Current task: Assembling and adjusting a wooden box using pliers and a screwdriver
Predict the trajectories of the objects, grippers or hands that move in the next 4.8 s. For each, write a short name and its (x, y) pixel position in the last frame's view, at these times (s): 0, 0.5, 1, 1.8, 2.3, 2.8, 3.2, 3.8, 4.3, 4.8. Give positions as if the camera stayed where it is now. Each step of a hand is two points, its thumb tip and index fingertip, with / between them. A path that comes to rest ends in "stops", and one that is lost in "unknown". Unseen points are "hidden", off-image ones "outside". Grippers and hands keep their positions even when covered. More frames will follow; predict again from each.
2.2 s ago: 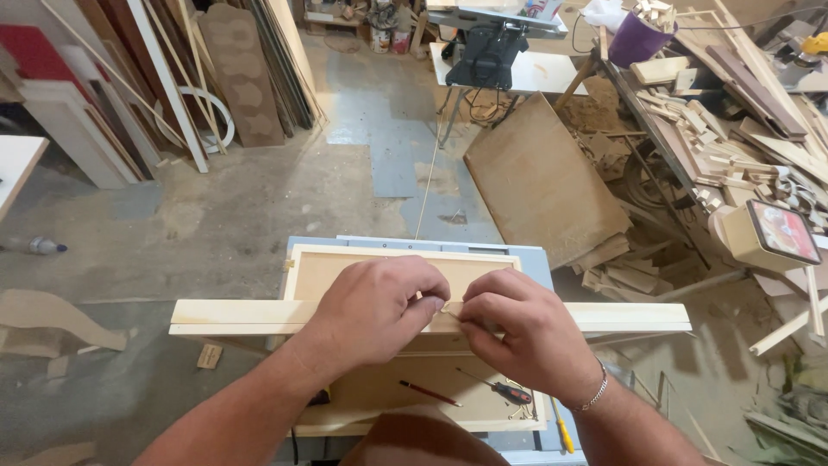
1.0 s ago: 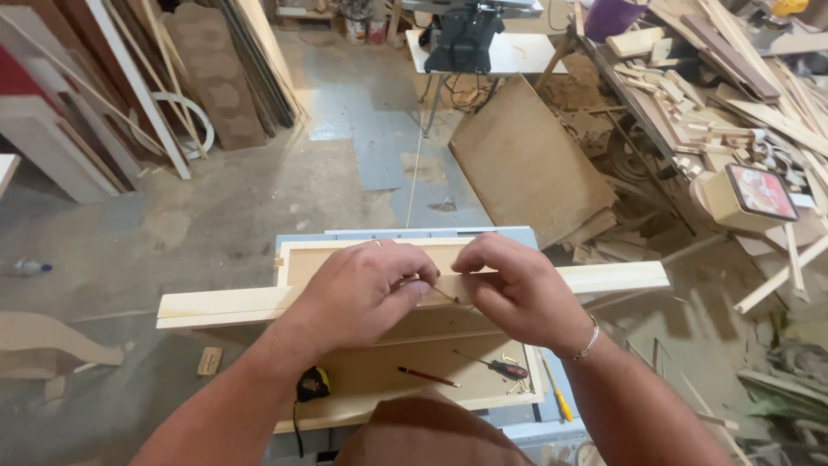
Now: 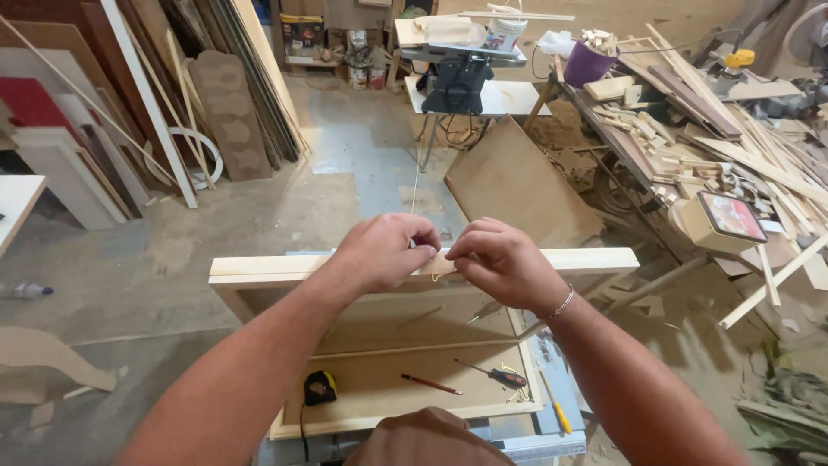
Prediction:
wooden frame lid with clear pane: (420, 304) (412, 306) (401, 310) (390, 313) (392, 309) stops
left hand: (430, 250)/(435, 254) (422, 260)/(435, 265) (414, 265)/(431, 269) (400, 240)/(420, 233) (404, 237)/(423, 234) stops
right hand: (457, 260)/(453, 261) (438, 251)/(445, 257) (439, 269)/(443, 270) (448, 269)/(453, 271) (435, 272)/(453, 271) (435, 277)/(440, 273) (431, 275)/(442, 271) (454, 271)/(464, 276) (445, 275)/(458, 272) (444, 271)/(457, 269)

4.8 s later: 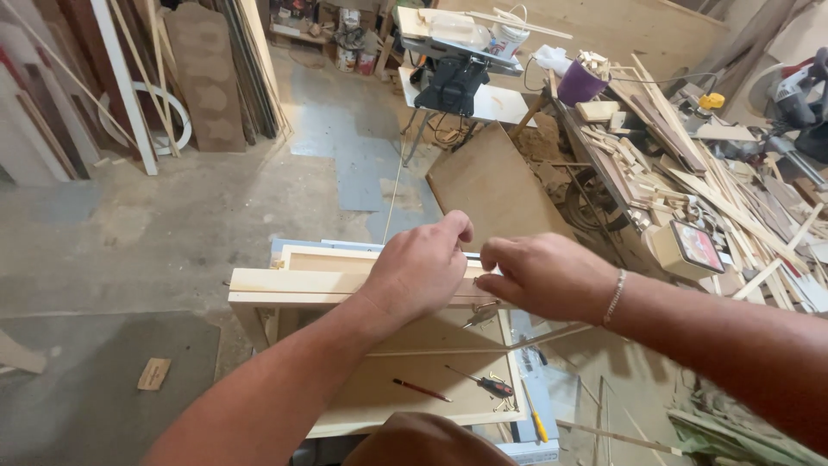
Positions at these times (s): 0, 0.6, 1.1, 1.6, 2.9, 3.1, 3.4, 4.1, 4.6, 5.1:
wooden frame lid with clear pane: (423, 315) (416, 317) (415, 314) (420, 318) (417, 322) (422, 322) (418, 325) stops
left hand: (451, 249)/(466, 245) (450, 250)/(464, 242) (449, 245)/(466, 236) (455, 274)/(454, 264) (445, 293)/(445, 282) (447, 294)/(446, 281) (448, 297)/(447, 284) (446, 306)/(447, 296) stops

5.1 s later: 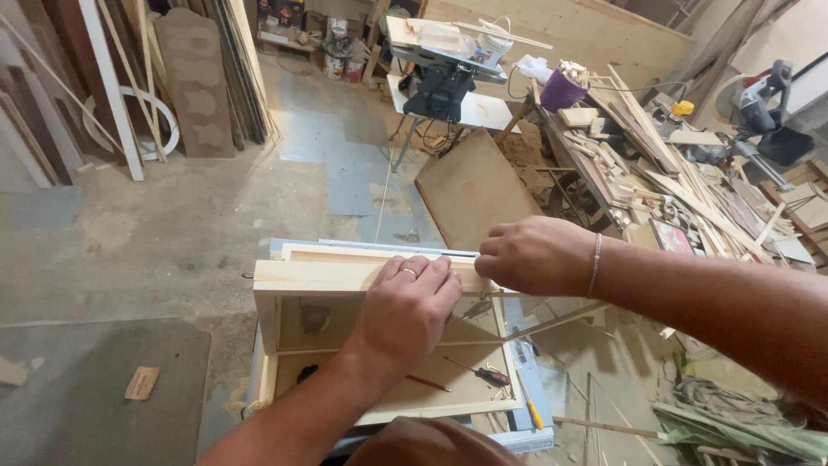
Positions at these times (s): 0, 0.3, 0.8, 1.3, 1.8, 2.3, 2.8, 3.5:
wooden frame lid with clear pane: (427, 309) (425, 310) (429, 308) (428, 310) (423, 313) (424, 312) (424, 313) (408, 313)
right hand: (494, 271)/(499, 273) (493, 264)/(498, 273) (489, 273)/(499, 273) (473, 265)/(500, 280) (492, 273)/(493, 269) (490, 279)/(491, 276) (484, 272)/(497, 273) (532, 247)/(534, 246)

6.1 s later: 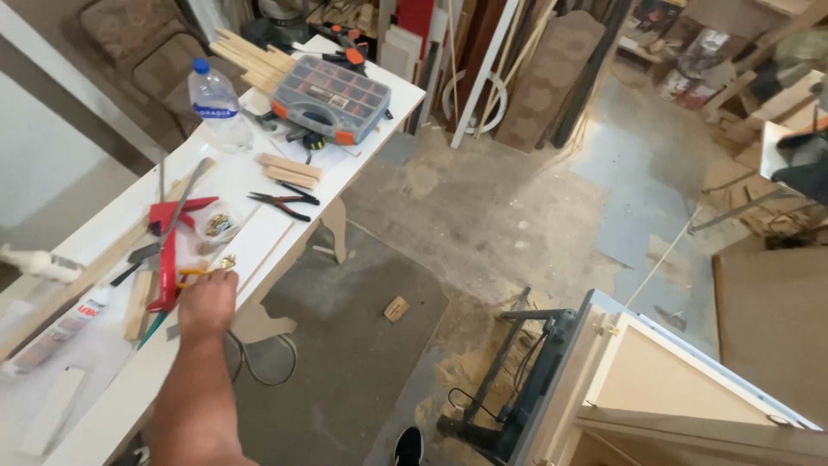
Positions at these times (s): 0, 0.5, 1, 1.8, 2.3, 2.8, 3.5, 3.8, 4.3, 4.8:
wooden frame lid with clear pane: (763, 447) (763, 447) outside outside outside outside outside outside outside outside
yellow-handled pliers: (192, 276) (282, 314) (580, 441) outside outside outside outside outside outside outside
left hand: (227, 283)/(228, 282) (155, 298)/(149, 308) outside/(559, 464) outside outside outside outside outside outside outside

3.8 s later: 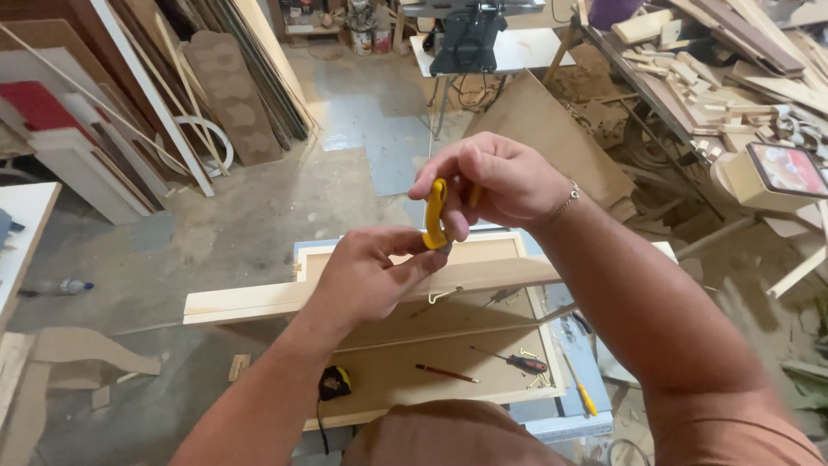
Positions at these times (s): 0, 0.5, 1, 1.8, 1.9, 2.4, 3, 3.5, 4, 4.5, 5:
yellow-handled pliers: (436, 225) (438, 228) (436, 228) (451, 232) (450, 232) (438, 231) (446, 251) (439, 258) (428, 251) (431, 256) (429, 238)
left hand: (440, 257)/(440, 256) (444, 260)/(439, 259) (440, 260)/(438, 261) (433, 262)/(432, 270) (436, 260)/(435, 263) (433, 263)/(427, 273) (434, 271)/(430, 274) (431, 269)/(439, 267) (429, 267)/(440, 258) (436, 278)/(430, 271) (432, 268)/(418, 277)
right hand: (466, 150)/(412, 195) (460, 154)/(422, 202) (448, 156)/(420, 197) (439, 159)/(415, 195) (439, 155)/(414, 190) (442, 164)/(412, 194) (421, 194)/(414, 226) (427, 181)/(421, 219) (444, 165)/(425, 197) (420, 182)/(418, 189) (427, 235)/(389, 163)

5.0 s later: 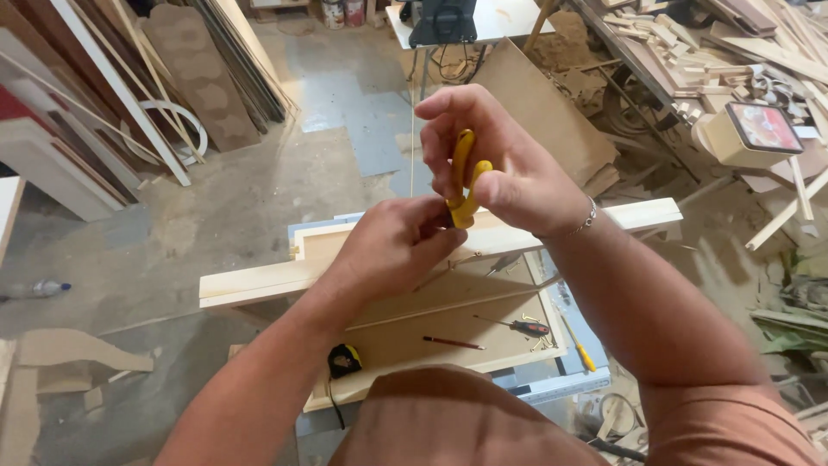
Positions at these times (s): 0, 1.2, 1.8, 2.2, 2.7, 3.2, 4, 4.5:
yellow-handled pliers: (463, 198) (459, 206) (464, 207) (458, 211) (473, 196) (465, 182) (462, 188) (484, 189)
left hand: (458, 232)/(444, 243) (449, 233)/(444, 234) (457, 230)/(455, 233) (458, 227)/(463, 233) (461, 229)/(469, 230) (456, 215)/(457, 227) (460, 214)/(461, 234) (459, 216)/(453, 234)
right hand: (484, 186)/(425, 120) (434, 160)/(451, 158) (467, 145)/(479, 150) (474, 140)/(486, 157) (488, 154)/(457, 138) (498, 117)/(436, 171) (481, 150)/(479, 176) (467, 155)/(474, 186)

